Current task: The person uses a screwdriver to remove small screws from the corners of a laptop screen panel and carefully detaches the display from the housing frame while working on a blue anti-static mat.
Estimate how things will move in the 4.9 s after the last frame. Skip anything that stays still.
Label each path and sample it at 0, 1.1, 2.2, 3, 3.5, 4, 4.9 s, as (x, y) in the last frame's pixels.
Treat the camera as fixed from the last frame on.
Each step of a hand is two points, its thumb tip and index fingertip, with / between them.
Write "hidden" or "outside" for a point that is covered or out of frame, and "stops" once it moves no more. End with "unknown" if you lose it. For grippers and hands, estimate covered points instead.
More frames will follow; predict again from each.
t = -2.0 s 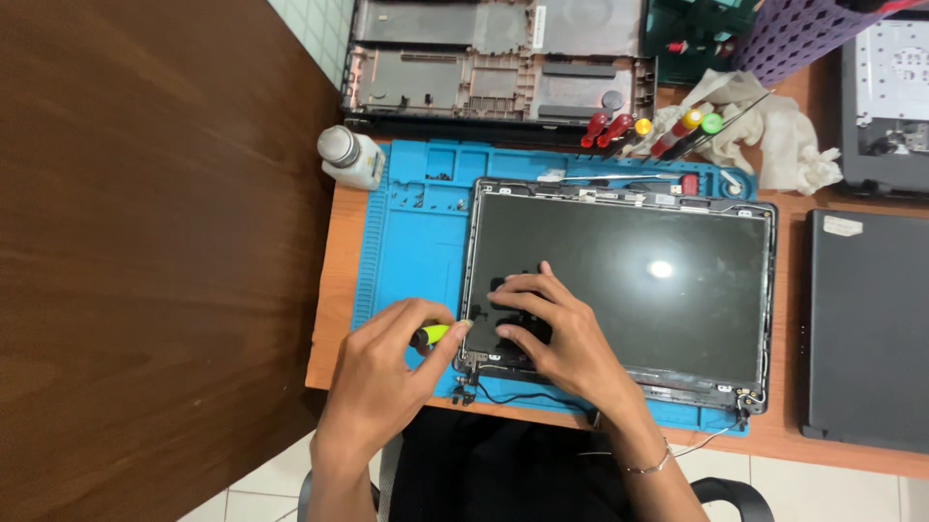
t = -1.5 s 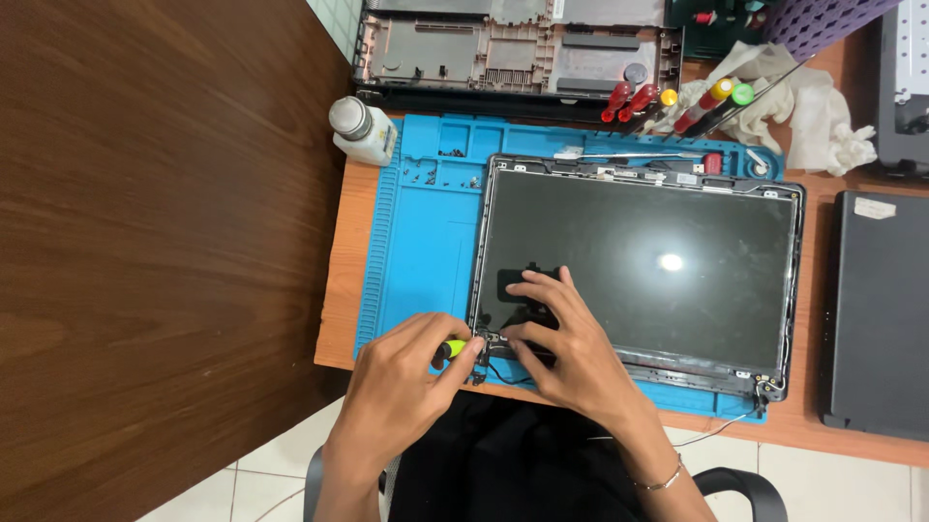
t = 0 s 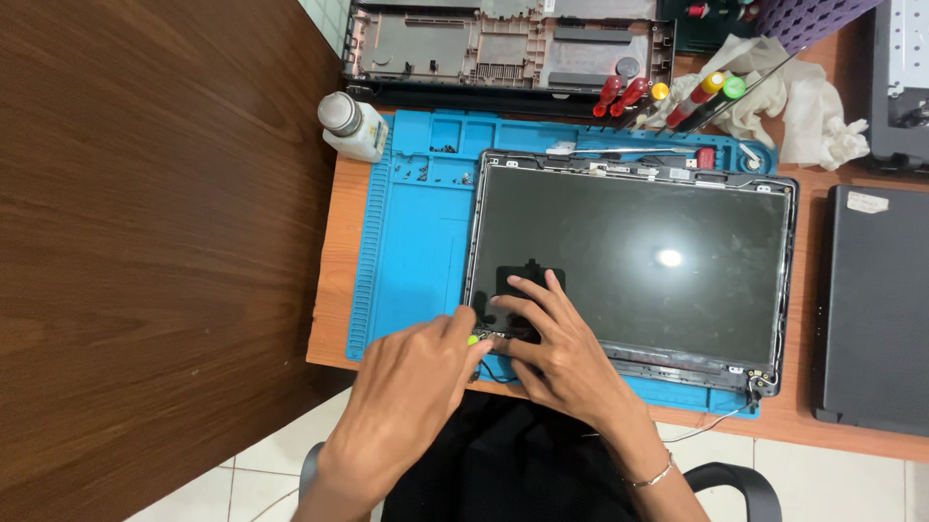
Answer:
neon green screwdriver: (472, 339) (452, 338) (404, 185) (397, 174) (397, 168) (389, 163) (391, 151)
left hand: (481, 354)/(455, 343) (454, 346)/(431, 343) (394, 202)/(392, 182) (385, 188)/(385, 175) (394, 179)/(389, 164) (393, 169)/(381, 159) (411, 151)/(393, 134)
right hand: (515, 361)/(496, 351) (525, 338)/(507, 330) (478, 189)/(463, 134) (504, 190)/(455, 141) stops

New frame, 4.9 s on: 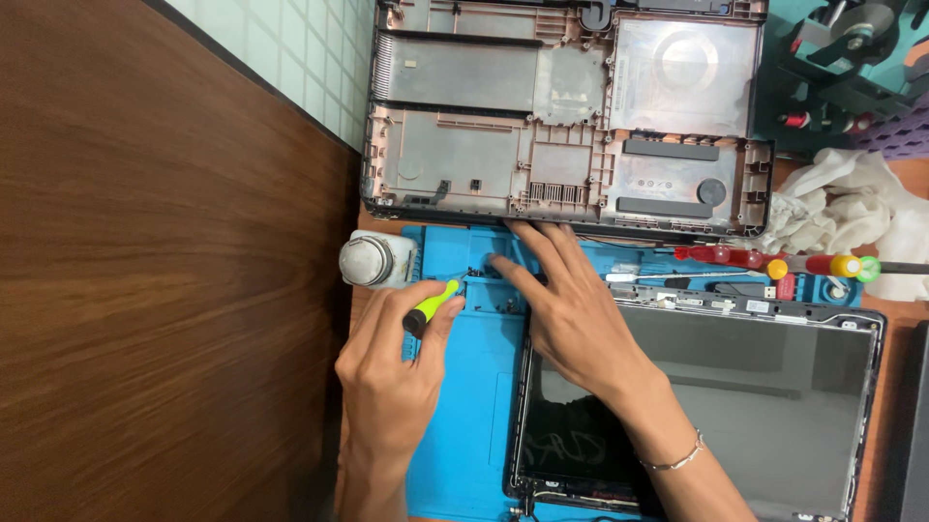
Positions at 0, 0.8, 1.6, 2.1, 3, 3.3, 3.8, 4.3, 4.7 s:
neon green screwdriver: (434, 303) (426, 328) (418, 372) (431, 383) (456, 455) (470, 490) outside outside outside
tiny screw: hidden hidden (476, 340) (509, 355) (533, 403) (544, 442) (550, 506) hidden hidden
left hand: (459, 300)/(437, 282) (435, 324)/(419, 314) (418, 372)/(408, 361) (422, 384)/(421, 372) (461, 456)/(446, 444) (476, 492)/(461, 477) outside outside outside
right hand: (548, 310)/(499, 254) (498, 307)/(496, 278) (511, 347)/(510, 331) (512, 361)/(516, 350) (533, 400)/(532, 388) (541, 434)/(542, 421) (546, 484)/(545, 476) (542, 519)/(532, 478) (563, 513)/(551, 508)

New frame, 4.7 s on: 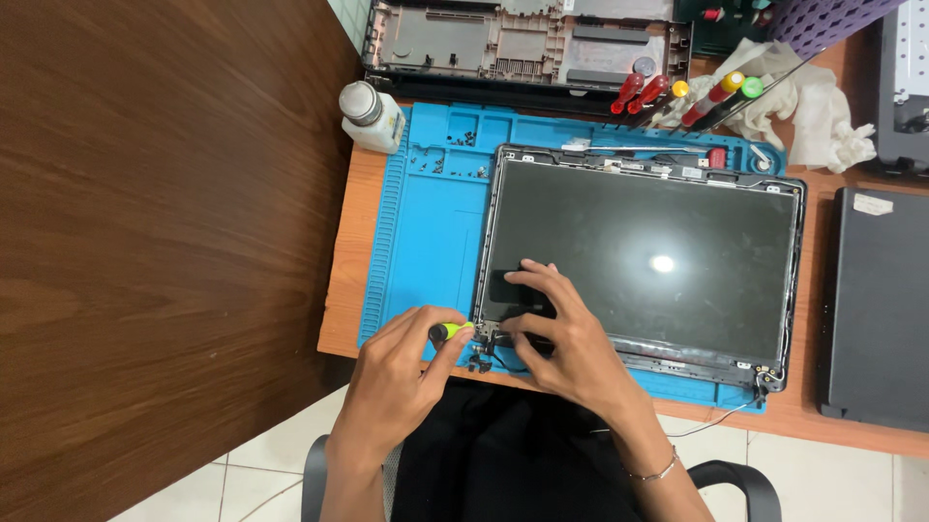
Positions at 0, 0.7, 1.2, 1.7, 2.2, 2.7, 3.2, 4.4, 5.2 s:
left hand: (468, 334)/(458, 323) (471, 358)/(468, 341) (467, 352)/(476, 332) (463, 351)/(474, 334) (458, 352)/(465, 328) (475, 345)/(445, 355) (456, 352)/(458, 346) (452, 356)/(455, 346) (460, 359)/(458, 355)

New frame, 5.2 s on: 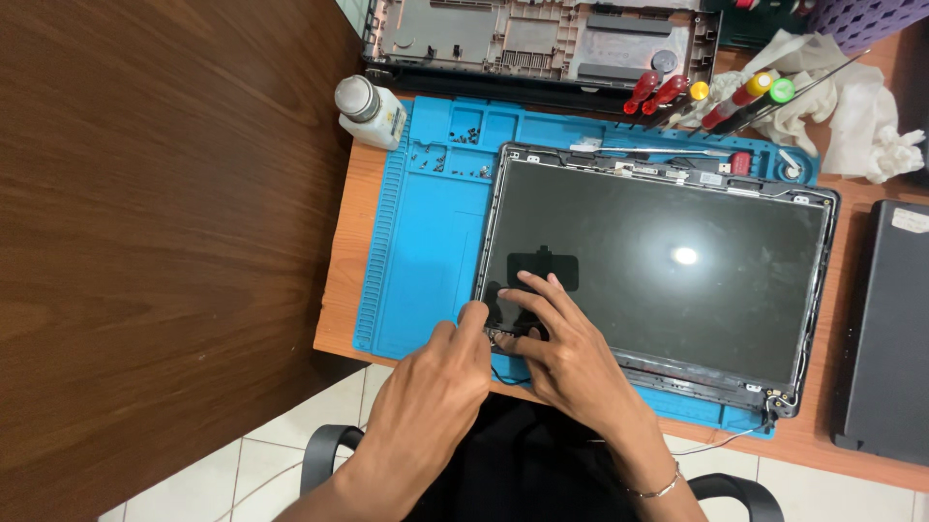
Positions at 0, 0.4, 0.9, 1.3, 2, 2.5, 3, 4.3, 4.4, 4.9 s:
neon green screwdriver: hidden hidden (431, 296) (415, 258) (410, 182) (417, 199) (428, 251) (435, 331) (441, 336) (442, 338)
tiny screw: hidden hidden hidden hidden (456, 160) (468, 178) (489, 239) hidden hidden hidden
left hand: (457, 362)/(455, 358) (460, 344)/(438, 345) (431, 305)/(414, 302) (410, 269)/(404, 261) (402, 192)/(397, 185) (401, 206)/(398, 201) (410, 254)/(404, 254) (453, 332)/(433, 333) (458, 337)/(438, 337) (457, 337)/(433, 344)
right hand: (529, 352)/(499, 343) (528, 352)/(500, 344) (531, 331)/(505, 317) (514, 268)/(510, 230) (505, 219)/(502, 175) (499, 222)/(505, 179) (495, 249)/(496, 238) (510, 315)/(503, 304) (517, 324)/(506, 314) (529, 340)/(503, 332)

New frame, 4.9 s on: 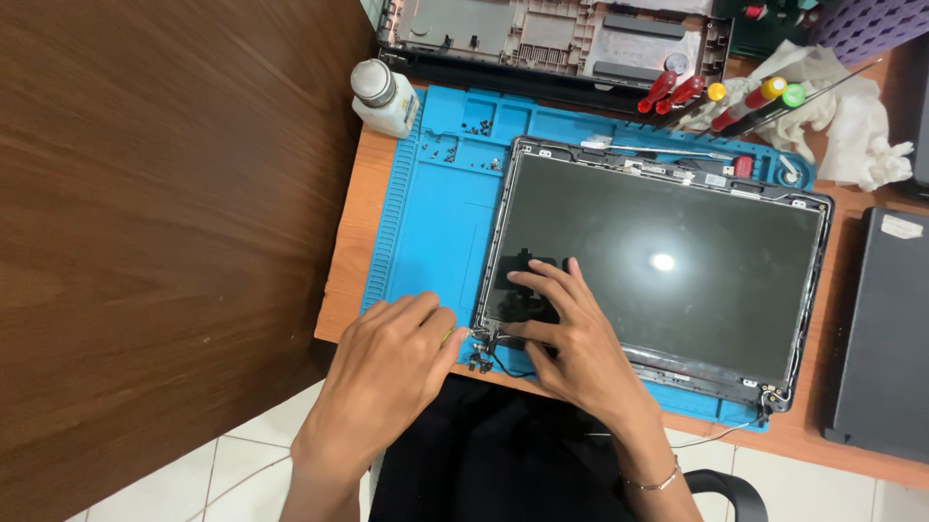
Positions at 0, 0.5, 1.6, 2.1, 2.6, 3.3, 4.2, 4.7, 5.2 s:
neon green screwdriver: (447, 335) hidden (471, 341) (465, 342) (459, 343) (436, 293) (477, 325) (483, 330) (467, 331)
left hand: (463, 334)/(437, 341) (449, 352)/(472, 326) (457, 364)/(469, 345) (458, 354)/(450, 357) (443, 363)/(456, 345) (433, 306)/(420, 294) (467, 338)/(458, 340) (475, 345)/(461, 346) (458, 349)/(469, 341)
right hand: (531, 341)/(505, 332) (531, 345)/(506, 334) (531, 347)/(506, 336) (532, 348)/(507, 335) (531, 348)/(508, 335) (529, 307)/(507, 289) (538, 342)/(515, 333) (537, 346)/(512, 337) (537, 351)/(511, 336)

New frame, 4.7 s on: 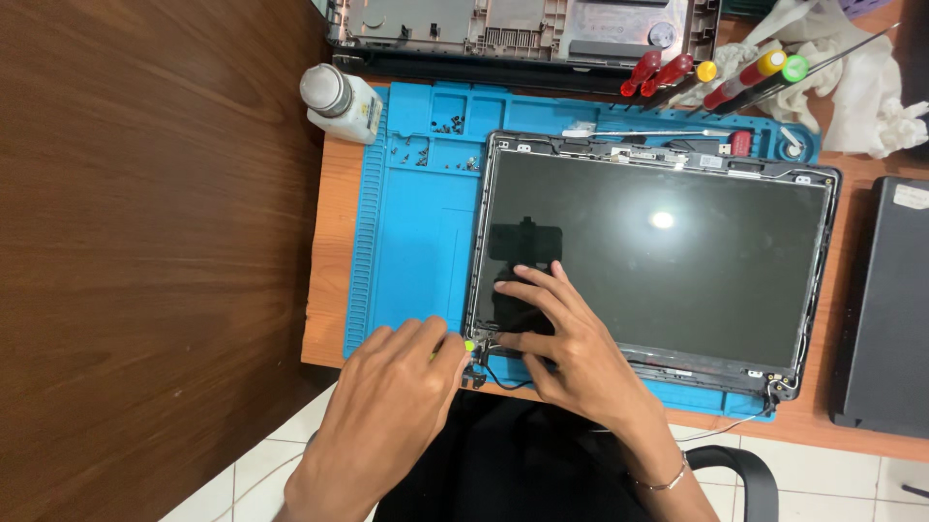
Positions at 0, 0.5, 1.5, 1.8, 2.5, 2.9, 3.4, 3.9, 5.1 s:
neon green screwdriver: (467, 345) (450, 349) (479, 361) (473, 360) (461, 359) (454, 357) (432, 355) (435, 355) (397, 249)
left hand: (461, 363)/(446, 364) (443, 369)/(454, 359) (454, 392)/(472, 355) (462, 384)/(479, 361) (467, 372)/(475, 362) (428, 388)/(453, 362) (418, 374)/(444, 352) (423, 375)/(447, 351) (383, 268)/(380, 249)
right hand: (528, 353)/(501, 346) (528, 358)/(500, 345) (538, 359)/(503, 350) (537, 361)/(506, 350) (540, 363)/(511, 354) (543, 353)/(507, 347) (541, 340)/(505, 324) (541, 334)/(505, 318) (518, 267)/(492, 224)

